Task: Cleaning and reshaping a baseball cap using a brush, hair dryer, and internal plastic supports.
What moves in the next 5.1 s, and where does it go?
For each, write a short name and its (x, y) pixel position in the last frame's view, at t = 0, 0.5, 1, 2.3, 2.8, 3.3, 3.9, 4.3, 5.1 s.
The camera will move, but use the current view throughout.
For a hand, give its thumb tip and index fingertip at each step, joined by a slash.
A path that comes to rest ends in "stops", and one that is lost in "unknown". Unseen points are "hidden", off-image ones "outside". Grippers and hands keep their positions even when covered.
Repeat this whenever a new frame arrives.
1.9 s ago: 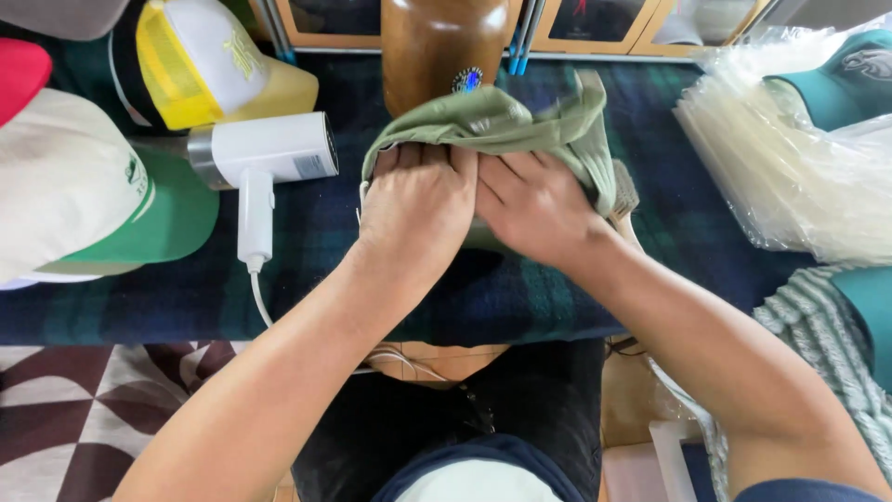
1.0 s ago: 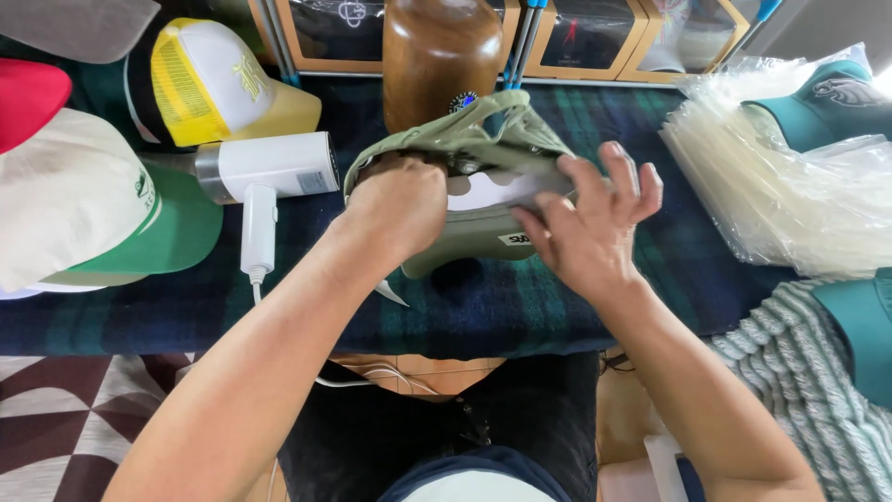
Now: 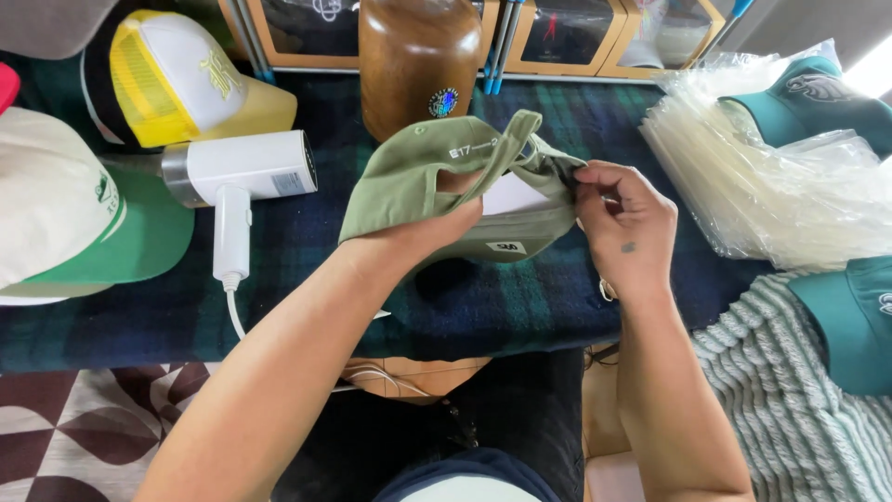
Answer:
olive green baseball cap: (463, 188) (479, 202) (495, 185) (479, 188) (492, 190) (474, 178) (506, 172) (498, 140) (428, 90)
white plastic cap support insert: (511, 195) (528, 198) (524, 191) (481, 178) (484, 187) hidden hidden hidden hidden
left hand: (440, 207)/(436, 186) (459, 215)/(455, 172) (457, 222)/(452, 158) (414, 216)/(394, 148) (432, 220)/(333, 168) (445, 256)/(423, 206) (381, 175)/(380, 171) (422, 60)/(434, 58) (371, 20)/(371, 5)
right hand: (587, 187)/(583, 183) (584, 195)/(594, 175) (609, 171)/(592, 155) (566, 184)/(576, 161) (570, 182)/(591, 158) (564, 173)/(522, 165) (527, 83)/(490, 42) (525, 22)/(499, 5) (464, 8)/(462, 1)

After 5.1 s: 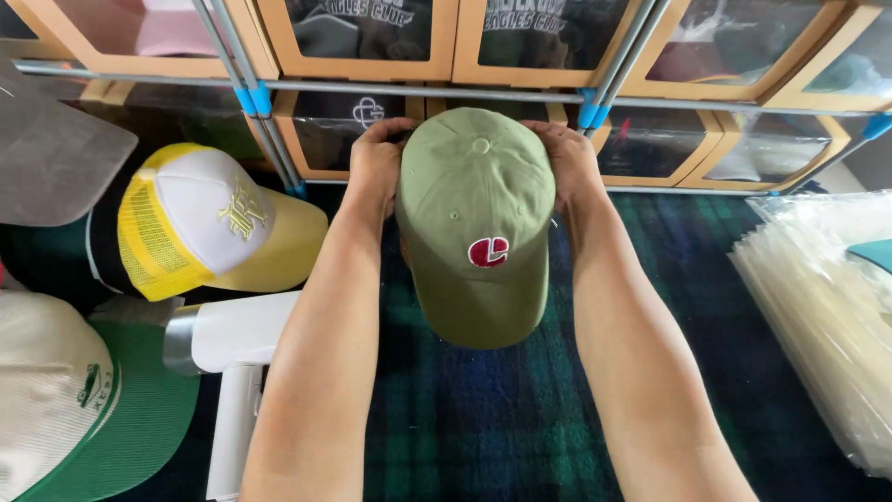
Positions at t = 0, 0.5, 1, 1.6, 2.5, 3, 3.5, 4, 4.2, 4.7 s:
olive green baseball cap: (477, 220) (481, 228) (494, 397) (491, 387) (496, 424) (485, 367) (490, 373) (491, 388) stops
left hand: (414, 142)/(416, 125) (403, 151)/(412, 147) (376, 325)/(402, 286) (390, 295)/(416, 277) (368, 378)/(367, 313) (383, 310)/(417, 304) (402, 298)/(414, 278) (376, 394)/(373, 353) (400, 455)/(380, 393) (400, 453)/(381, 397)
right hand: (527, 132)/(524, 120) (551, 154)/(535, 149) (610, 313)/(601, 282) (551, 277)/(548, 257) (607, 336)/(576, 286) (567, 297)/(567, 272) (583, 306)/(569, 277) (588, 294)/(578, 264) (589, 296)/(577, 260) (603, 289)/(586, 257)

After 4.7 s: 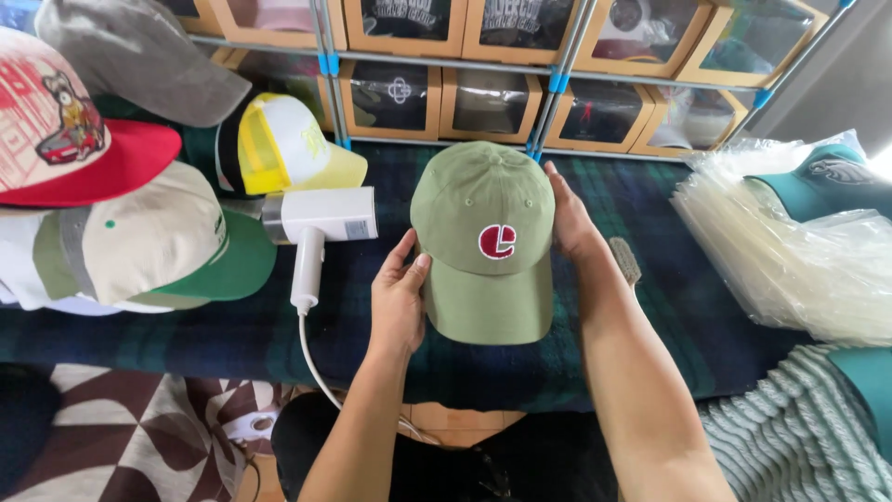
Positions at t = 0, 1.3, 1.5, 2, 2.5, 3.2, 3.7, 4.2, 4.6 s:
wooden bristle brush: (626, 265) (566, 192) (568, 217) (537, 158) (576, 176) (567, 236) (556, 195) (440, 70) (478, 115)
left hand: (425, 255)/(412, 231) (406, 190)/(412, 196) (440, 256)/(412, 226) (495, 179)/(468, 152) (461, 162)/(450, 141) (468, 172)/(423, 141) (478, 171)/(426, 154) (442, 112)/(416, 62) (464, 126)/(455, 116)
right hand: (558, 171)/(550, 163) (583, 211)/(576, 199) (578, 242)/(572, 226) (558, 182)/(552, 167) (587, 219)/(587, 196) (581, 274)/(576, 248) (574, 215)/(565, 207) (503, 192)/(504, 169) (504, 205)/(502, 187)

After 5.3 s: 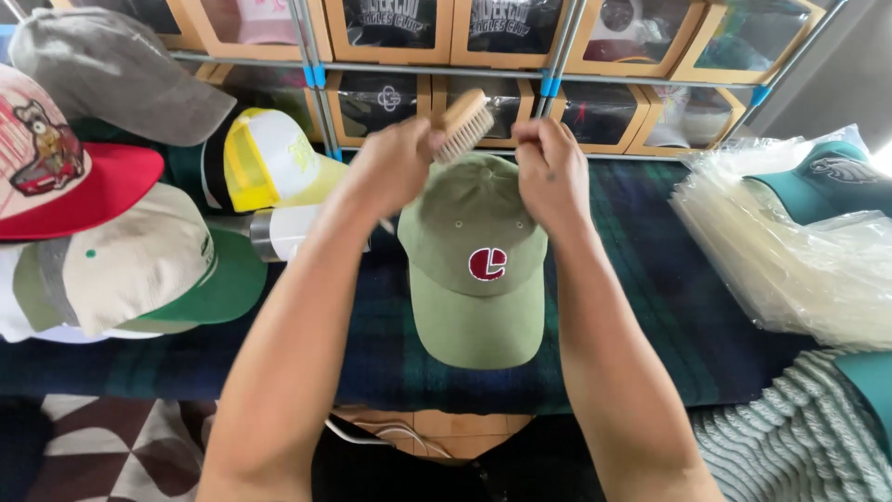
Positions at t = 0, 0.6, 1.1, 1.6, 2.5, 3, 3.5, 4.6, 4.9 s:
wooden bristle brush: (454, 131) (386, 264) (407, 199) (394, 227) (389, 234) (392, 205) (395, 197) (461, 144) (489, 147)
left hand: (439, 142)/(422, 154) (377, 271)/(386, 265) (391, 241)/(387, 200) (389, 245)/(390, 228) (382, 252)/(386, 240) (372, 251)/(374, 262) (373, 238)/(370, 203) (463, 193)/(435, 173) (475, 214)/(433, 188)
right hand: (527, 144)/(515, 135) (491, 153)/(473, 149) (489, 153)/(475, 149) (491, 153)/(476, 150) (503, 148)/(490, 155) (497, 153)/(487, 156) (507, 149)/(496, 151) (514, 202)/(493, 162) (523, 156)/(513, 158)

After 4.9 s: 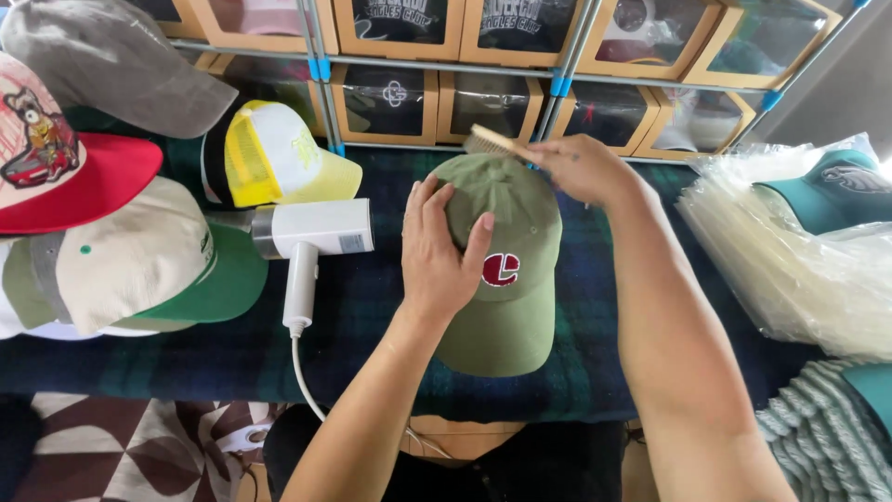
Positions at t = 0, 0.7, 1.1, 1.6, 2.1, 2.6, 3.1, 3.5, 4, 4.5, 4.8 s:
olive green baseball cap: (498, 265) (490, 262) (488, 260) stops
wooden bristle brush: (505, 145) (514, 149) (542, 167) (572, 193) (579, 222) (511, 225) (483, 302) (573, 318) (626, 300) (598, 255) (567, 209)
left hand: (493, 215)/(450, 187) (507, 179)/(476, 147) (482, 176)/(467, 154) (463, 170)/(464, 154) (425, 160)/(443, 183) (441, 323)/(444, 308) (418, 319)/(444, 304) (432, 329)/(436, 312) (434, 329)/(439, 317) stops
right hand: (540, 155)/(529, 158) (544, 161)/(538, 163) (577, 204)/(565, 190) (595, 258)/(594, 227) (593, 268)/(585, 245) (567, 274)/(560, 247) (539, 343)/(531, 317) (605, 362)/(605, 340) (641, 339)/(652, 328) (610, 302)/(619, 285) (577, 262)/(577, 250)

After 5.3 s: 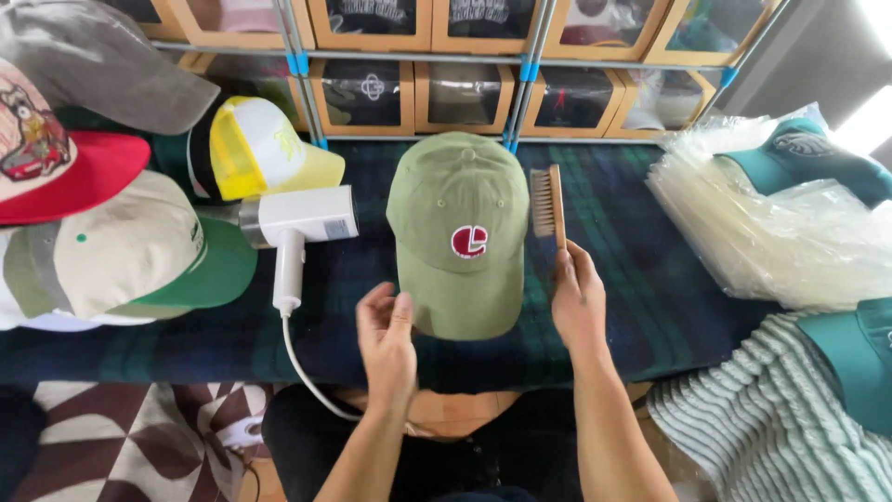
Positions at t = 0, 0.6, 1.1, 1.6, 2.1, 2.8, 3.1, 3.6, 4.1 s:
wooden bristle brush: (552, 215) (557, 180) (556, 167) (531, 136) (488, 102) (556, 202) (562, 213) (584, 231) (600, 251)
left hand: (404, 298)/(388, 289) (395, 149)/(412, 155) (412, 138)/(409, 135) (417, 127)/(421, 139) (397, 116)/(410, 134) (433, 144)/(426, 130) (423, 142)/(415, 130) (414, 132)/(423, 126) (409, 128)/(414, 137)
right hand: (562, 252)/(558, 245) (576, 218)/(567, 208) (576, 213)/(579, 191) (558, 166)/(552, 156) (531, 131)/(525, 112) (566, 246)/(570, 222) (579, 247)/(582, 233) (576, 231)/(585, 227) (516, 140)/(500, 167)

